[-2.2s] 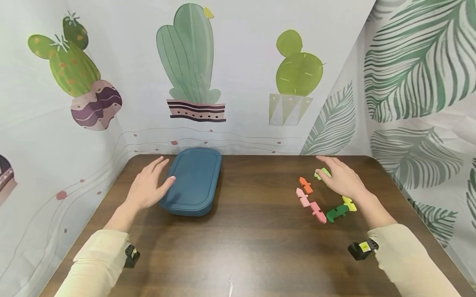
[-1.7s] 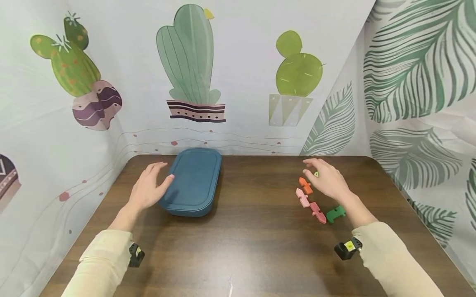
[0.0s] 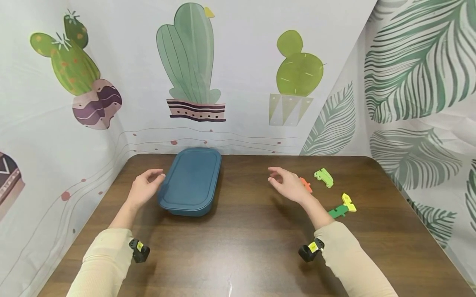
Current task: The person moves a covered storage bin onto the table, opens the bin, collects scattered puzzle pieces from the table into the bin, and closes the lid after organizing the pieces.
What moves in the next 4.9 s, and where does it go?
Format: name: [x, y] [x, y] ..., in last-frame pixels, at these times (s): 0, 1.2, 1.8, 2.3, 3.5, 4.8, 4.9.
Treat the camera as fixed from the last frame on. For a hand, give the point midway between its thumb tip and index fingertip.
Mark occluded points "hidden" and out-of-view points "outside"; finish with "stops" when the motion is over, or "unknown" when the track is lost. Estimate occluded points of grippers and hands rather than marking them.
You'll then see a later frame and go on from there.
left hand: [164, 173] [165, 179] [167, 181] [168, 181] stops
right hand: [270, 174] [244, 180] [231, 184] [223, 184] [214, 184] stops

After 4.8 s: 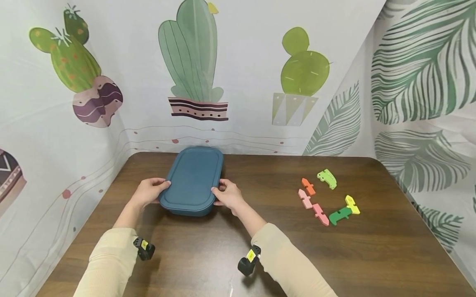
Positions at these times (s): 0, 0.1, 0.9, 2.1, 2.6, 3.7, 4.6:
blue plastic bin lid: [192, 177] [193, 177] [200, 179] [211, 180] [216, 180] [227, 182] [237, 184]
blue plastic storage bin: [187, 213] [188, 213] [197, 214] [208, 216] [214, 216] [225, 218] [236, 220]
left hand: [169, 182] [171, 182] [178, 184] [188, 187] [194, 187] [206, 189] [215, 191]
right hand: [215, 185] [217, 185] [224, 186] [235, 187] [241, 188] [252, 189] [262, 191]

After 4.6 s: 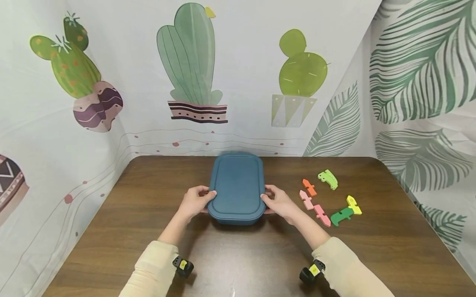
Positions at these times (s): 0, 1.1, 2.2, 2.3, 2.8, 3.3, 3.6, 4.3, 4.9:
blue plastic bin lid: [237, 186] [248, 188] [253, 188] stops
blue plastic storage bin: [237, 222] [247, 224] [252, 225] stops
left hand: [216, 193] [226, 195] [231, 196] [231, 196] [231, 195] [229, 192] [230, 191] [234, 195] [241, 209]
right hand: [263, 193] [273, 194] [279, 195] [279, 195] [279, 195] [282, 195] [282, 192] [275, 200] [270, 210]

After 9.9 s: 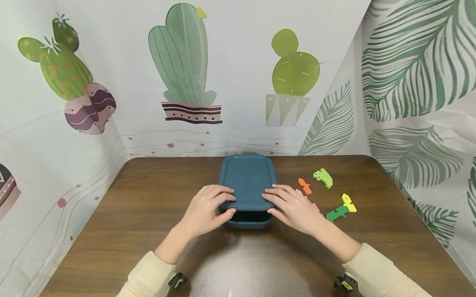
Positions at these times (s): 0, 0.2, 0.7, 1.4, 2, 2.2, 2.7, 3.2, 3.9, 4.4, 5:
left hand: [235, 206] [235, 201] [228, 186] [220, 177] [222, 179] stops
right hand: [267, 206] [267, 205] [267, 205] [267, 204] [267, 203] [267, 204] [267, 206] [268, 206] [271, 191] [276, 179] [279, 177]

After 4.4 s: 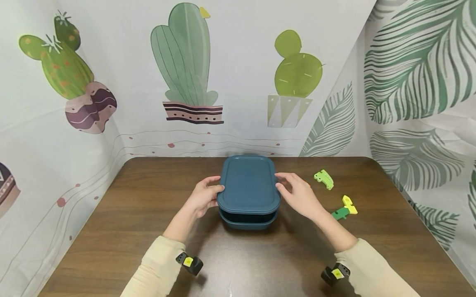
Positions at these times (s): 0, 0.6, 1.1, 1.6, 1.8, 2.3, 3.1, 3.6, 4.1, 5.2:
blue plastic bin lid: [248, 184] [249, 183] [249, 184] [250, 184] [250, 184] [250, 183] [247, 181] [242, 181] [235, 182] [221, 185]
left hand: [224, 183] [224, 183] [225, 183] [225, 184] [225, 184] [225, 183] [222, 183] [216, 184] [209, 185] [194, 188]
right hand: [278, 181] [281, 178] [278, 180] [278, 181] [278, 181] [278, 180] [275, 178] [270, 178] [263, 179] [248, 181]

